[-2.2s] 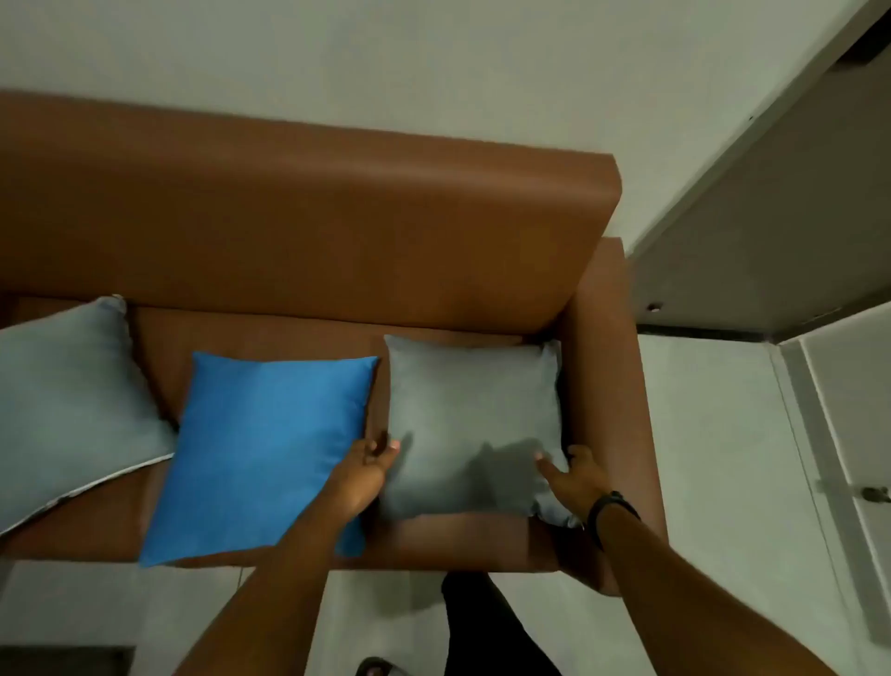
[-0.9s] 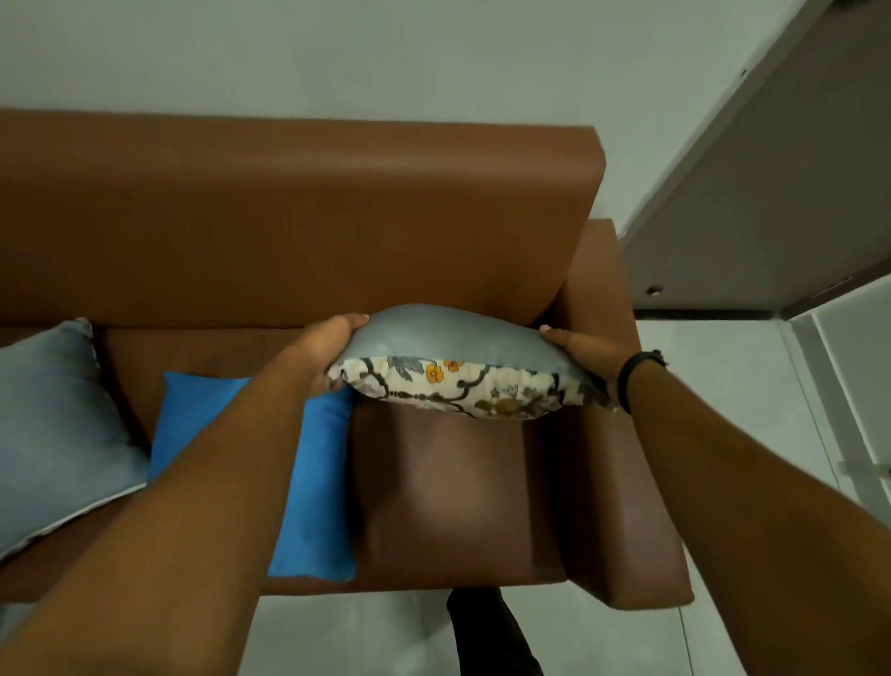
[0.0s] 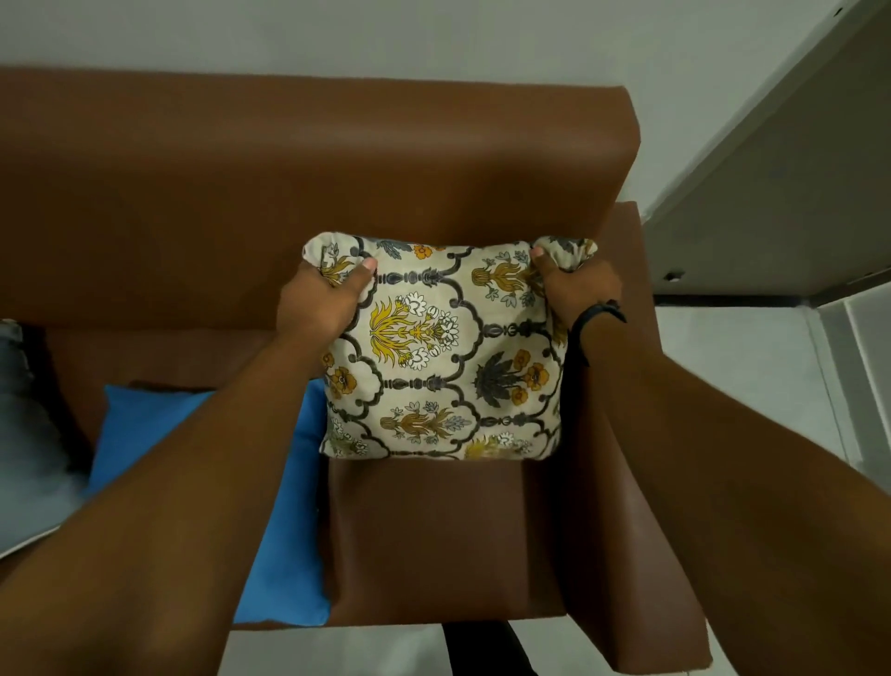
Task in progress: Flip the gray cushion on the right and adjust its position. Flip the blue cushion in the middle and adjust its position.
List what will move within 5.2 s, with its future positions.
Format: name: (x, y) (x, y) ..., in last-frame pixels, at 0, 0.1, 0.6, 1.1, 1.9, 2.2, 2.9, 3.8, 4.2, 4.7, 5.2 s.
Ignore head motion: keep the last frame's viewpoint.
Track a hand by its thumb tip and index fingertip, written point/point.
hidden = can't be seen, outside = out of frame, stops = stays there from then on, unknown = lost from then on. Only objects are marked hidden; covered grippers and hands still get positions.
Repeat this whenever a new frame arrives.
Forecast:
gray-backed cream floral cushion: (445, 348) (446, 342) (444, 324) (451, 332) (464, 328) stops
blue cushion with fan-patterned side: (230, 495) (230, 495) (230, 495) (230, 495) (230, 495) (205, 499) (151, 460) (158, 321) (192, 302) (193, 312) (214, 316)
left hand: (370, 255)/(335, 263) (366, 247)/(319, 252) (439, 403)/(447, 326) (434, 397)/(445, 326) (127, 419)/(109, 407) (77, 528)/(82, 533) outside/(17, 481) (46, 326)/(20, 291) (132, 394)/(59, 293) (133, 393)/(107, 303) outside
right hand: (538, 244)/(557, 272) (538, 237)/(560, 259) (434, 403)/(442, 333) (451, 400)/(467, 318) (281, 467)/(308, 463) (238, 540)/(307, 509) (219, 437)/(246, 461) (163, 305)/(226, 289) (198, 389)/(155, 302) (182, 396)/(146, 304) (40, 461)/(89, 408)

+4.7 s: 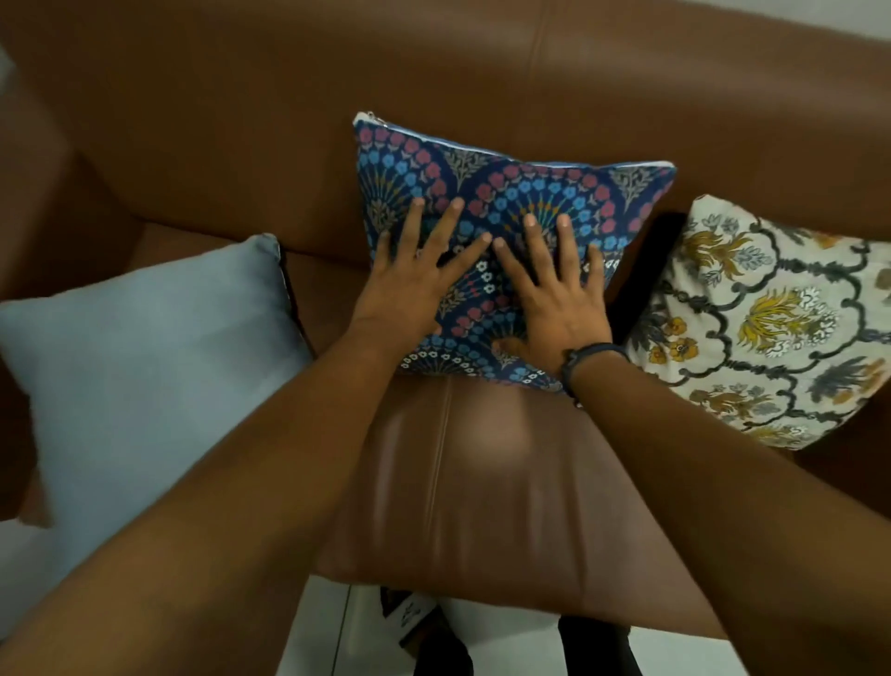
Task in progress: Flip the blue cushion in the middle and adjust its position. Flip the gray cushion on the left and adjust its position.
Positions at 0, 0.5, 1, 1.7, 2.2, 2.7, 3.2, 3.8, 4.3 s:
gray-backed floral cushion with white zipper: (146, 383) (146, 383) (225, 385) (222, 408) (210, 255) (204, 204) (212, 185) (147, 186) (195, 203)
left hand: (442, 332)/(479, 230) (308, 355)/(255, 319) (97, 518)/(47, 514) outside/(27, 427) outside (115, 220)/(31, 135) (177, 289)/(143, 162) (48, 178)/outside (106, 242)/(72, 185)
right hand: (492, 345)/(507, 238) (423, 387)/(446, 339) (279, 442)/(314, 420) (216, 354)/(282, 377) (284, 178)/(263, 215) (209, 205)/(280, 179) (241, 286)/(199, 177) (203, 240)/(311, 201) (241, 249)/(308, 196)

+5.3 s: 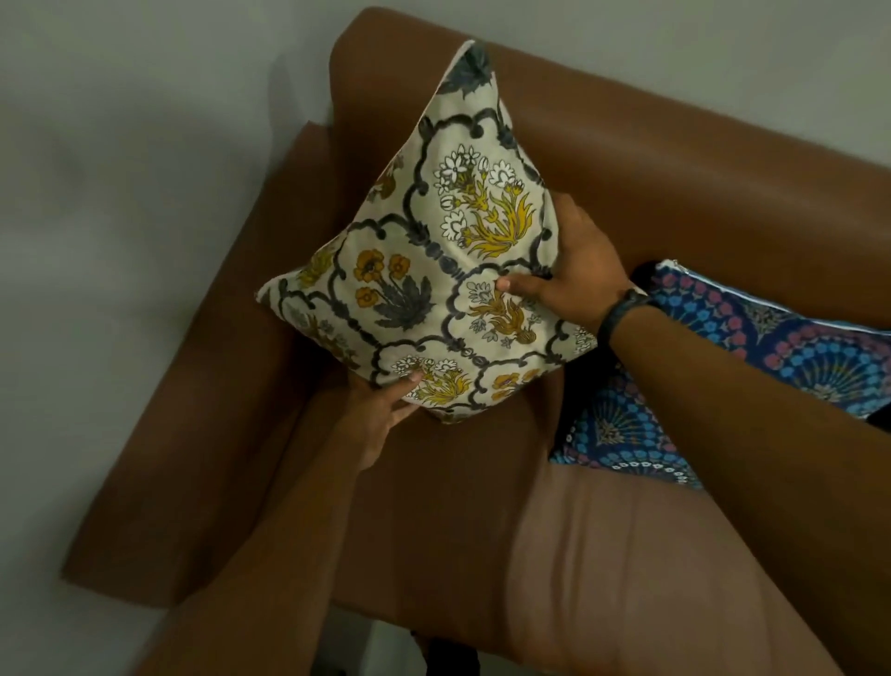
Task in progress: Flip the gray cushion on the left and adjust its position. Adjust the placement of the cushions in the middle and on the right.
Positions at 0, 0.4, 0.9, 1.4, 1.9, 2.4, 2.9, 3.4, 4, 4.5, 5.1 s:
blue cushion with fan-patterned side: (724, 376) (724, 376) (724, 376) (735, 393) (738, 376) (708, 370) (704, 366) (685, 372) stops
gray-backed floral cushion with white zipper: (434, 265) (404, 273) (407, 291) (407, 291) (407, 291) (407, 291) (407, 291) (407, 291) hidden hidden hidden
left hand: (423, 386)/(387, 350) (400, 376)/(355, 353) (533, 426)/(513, 423) (735, 380)/(612, 309) (717, 408)/(609, 358) (684, 417)/(632, 417) (667, 417)/(635, 411) (779, 489)/(735, 472) outside outside outside
right hand: (497, 282)/(532, 204) (458, 283)/(498, 194) (764, 390)/(834, 387) (832, 396)/(883, 372) (863, 404)/outside (766, 374)/(847, 284) (807, 367)/(862, 319) outside outside outside outside

